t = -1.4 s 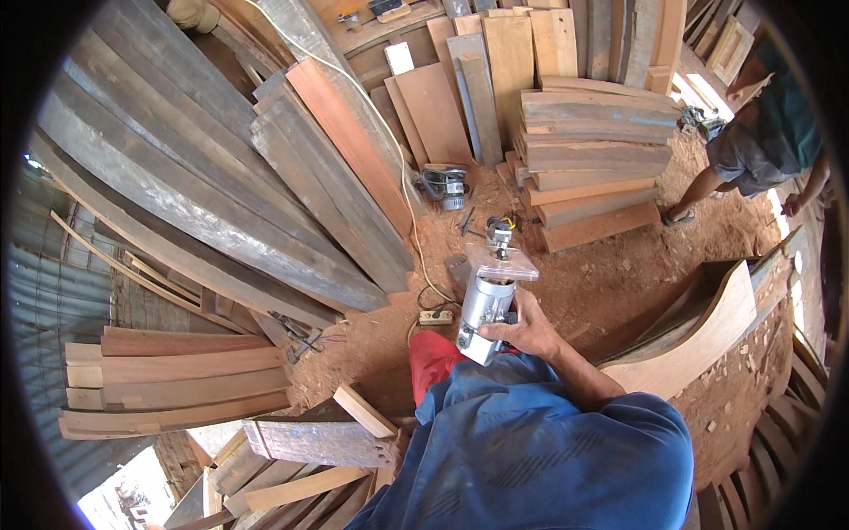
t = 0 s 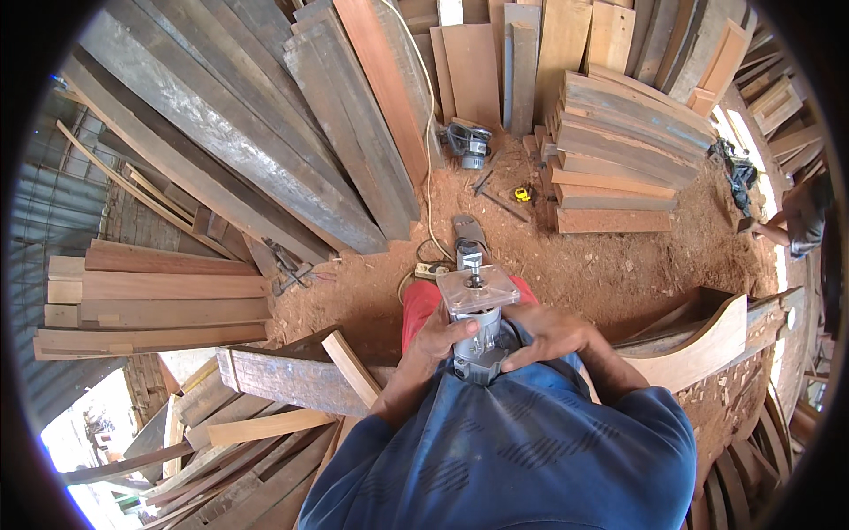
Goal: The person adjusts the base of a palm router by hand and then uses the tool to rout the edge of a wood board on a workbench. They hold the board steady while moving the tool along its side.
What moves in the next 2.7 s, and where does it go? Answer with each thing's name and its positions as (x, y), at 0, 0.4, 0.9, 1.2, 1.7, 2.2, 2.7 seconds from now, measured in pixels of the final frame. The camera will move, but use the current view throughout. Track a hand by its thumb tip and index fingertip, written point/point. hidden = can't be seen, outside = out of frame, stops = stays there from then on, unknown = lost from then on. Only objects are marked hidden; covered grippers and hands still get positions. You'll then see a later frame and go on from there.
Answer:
left hand: (475, 326)/(486, 284) (494, 330)/(496, 288) (496, 329)/(491, 288) stops
right hand: (504, 360)/(492, 314) (509, 281)/(513, 279) (495, 279)/(499, 281) (500, 282)/(504, 281) (502, 280)/(504, 279) (502, 280)/(501, 282) (512, 269)/(510, 271)

